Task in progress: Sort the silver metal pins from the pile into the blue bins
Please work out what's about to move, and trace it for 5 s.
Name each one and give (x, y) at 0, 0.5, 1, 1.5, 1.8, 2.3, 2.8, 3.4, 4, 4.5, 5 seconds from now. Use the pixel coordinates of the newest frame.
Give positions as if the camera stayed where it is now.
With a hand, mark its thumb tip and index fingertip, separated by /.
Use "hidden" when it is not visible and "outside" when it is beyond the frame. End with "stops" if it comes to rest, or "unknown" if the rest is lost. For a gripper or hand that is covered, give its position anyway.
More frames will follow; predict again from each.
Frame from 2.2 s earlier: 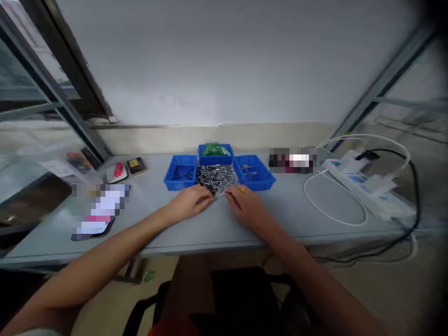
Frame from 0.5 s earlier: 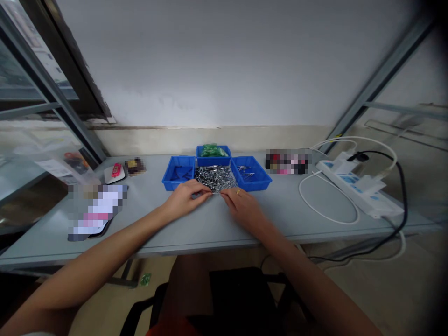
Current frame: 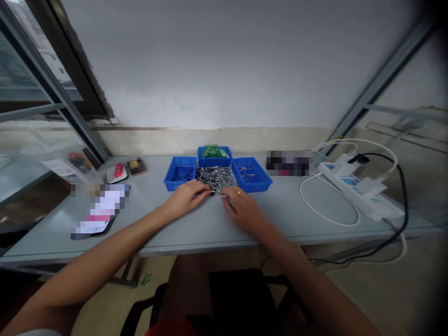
silver metal pin: hidden hidden hidden hidden hidden hidden hidden hidden hidden (231, 189) (214, 201)
left hand: (209, 194)/(211, 193) (210, 194)/(212, 194) (209, 198)/(212, 193) (209, 198)/(212, 196) (209, 199)/(211, 196) (207, 200)/(209, 196) (208, 200)/(210, 198) (208, 201)/(210, 197) (208, 201)/(210, 197) (208, 201)/(211, 198) (211, 203)/(211, 205)
right hand: (225, 198)/(219, 194) (223, 203)/(218, 202) (241, 185)/(241, 178) (242, 187)/(246, 175) (235, 190)/(232, 176) (227, 200)/(225, 200) (229, 200)/(228, 200) (227, 201)/(225, 198) (229, 200)/(227, 200) (236, 197)/(229, 198) (225, 207)/(215, 203)

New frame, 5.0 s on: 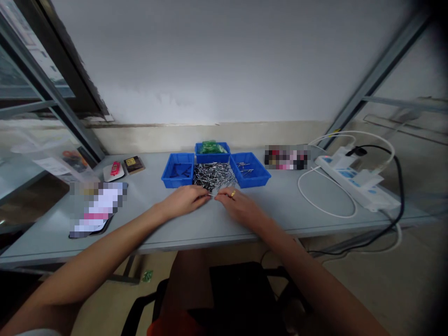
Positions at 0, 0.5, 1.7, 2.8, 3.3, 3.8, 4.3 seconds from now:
left hand: (210, 199)/(210, 201) (211, 198)/(211, 201) (210, 191)/(213, 192) (212, 195)/(212, 195) (212, 196)/(212, 196) (211, 197)/(214, 196) (212, 193)/(215, 192)
right hand: (224, 202)/(214, 199) (222, 200)/(213, 198) (223, 194)/(221, 194) (222, 196)/(220, 189) (224, 194)/(221, 189) (223, 195)/(222, 195) (224, 195)/(221, 195)

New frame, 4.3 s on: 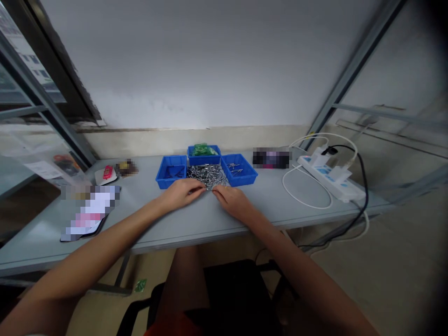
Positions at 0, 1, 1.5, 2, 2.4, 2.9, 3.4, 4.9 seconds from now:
left hand: (204, 191)/(208, 191) (205, 193)/(209, 191) (206, 192)/(207, 191) (204, 192)/(204, 194) (205, 198)/(202, 200) (207, 191)/(208, 191) (204, 194)/(205, 193) (205, 188)/(207, 187)

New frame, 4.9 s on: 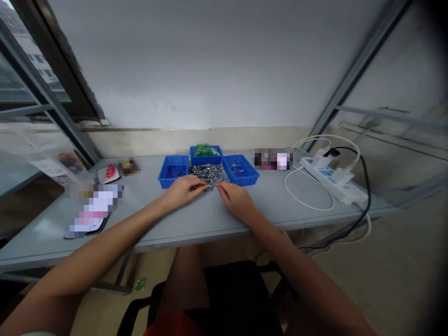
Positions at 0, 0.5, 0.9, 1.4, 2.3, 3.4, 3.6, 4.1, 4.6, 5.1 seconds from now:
left hand: (207, 189)/(208, 188) (211, 194)/(213, 193) (210, 199)/(209, 198) (209, 198)/(209, 198) (208, 191)/(210, 191) (207, 192)/(209, 192) (206, 191)/(207, 193) (205, 191)/(205, 190) (206, 191)/(205, 193) (205, 191)/(203, 195)
right hand: (220, 189)/(217, 189) (215, 196)/(214, 198) (215, 195)/(211, 195) (216, 194)/(212, 193) (214, 195)/(212, 191) (219, 189)/(216, 190) (220, 189)/(217, 189) (218, 190)/(215, 191) (218, 189)/(216, 189) (218, 191)/(215, 187)

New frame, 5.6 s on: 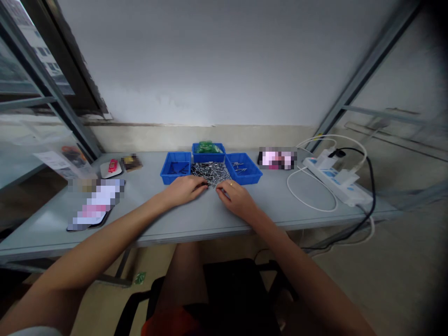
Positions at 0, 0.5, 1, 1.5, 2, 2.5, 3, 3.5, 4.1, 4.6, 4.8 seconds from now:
left hand: (206, 188)/(207, 186) (205, 190)/(206, 191) (206, 193)/(206, 193) (204, 200)/(209, 197) (203, 222)/(213, 211) (204, 200)/(208, 198) (204, 199)/(208, 197) (205, 199)/(208, 198) (206, 193)/(209, 189) (208, 197)/(207, 198) (207, 195)/(206, 197)
right hand: (219, 190)/(216, 191) (232, 180)/(233, 169) (221, 194)/(219, 194) (221, 194)/(218, 192) (223, 192)/(221, 191) (224, 205)/(221, 201) (221, 193)/(219, 189) (222, 191)/(221, 192) (221, 192)/(215, 192) (219, 195)/(213, 195) (218, 194)/(214, 194)

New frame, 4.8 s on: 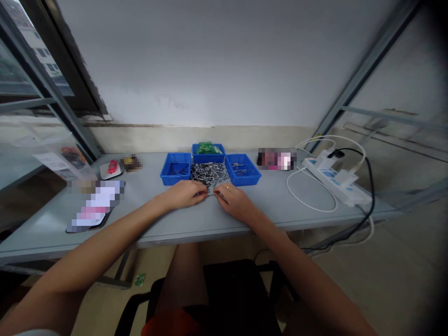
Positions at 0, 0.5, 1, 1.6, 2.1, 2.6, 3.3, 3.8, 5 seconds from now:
left hand: (207, 196)/(206, 198) (202, 192)/(199, 194) (202, 192)/(200, 194) (206, 192)/(207, 193) (210, 195)/(212, 194) (207, 197)/(208, 196) (208, 192)/(207, 195) (209, 190)/(213, 189) (209, 192)/(211, 191)
right hand: (218, 195)/(214, 194) (218, 194)/(222, 196) (219, 193)/(217, 186) (218, 194)/(217, 195) (217, 196)/(216, 198) (217, 196)/(209, 188) (220, 189)/(217, 189) stops

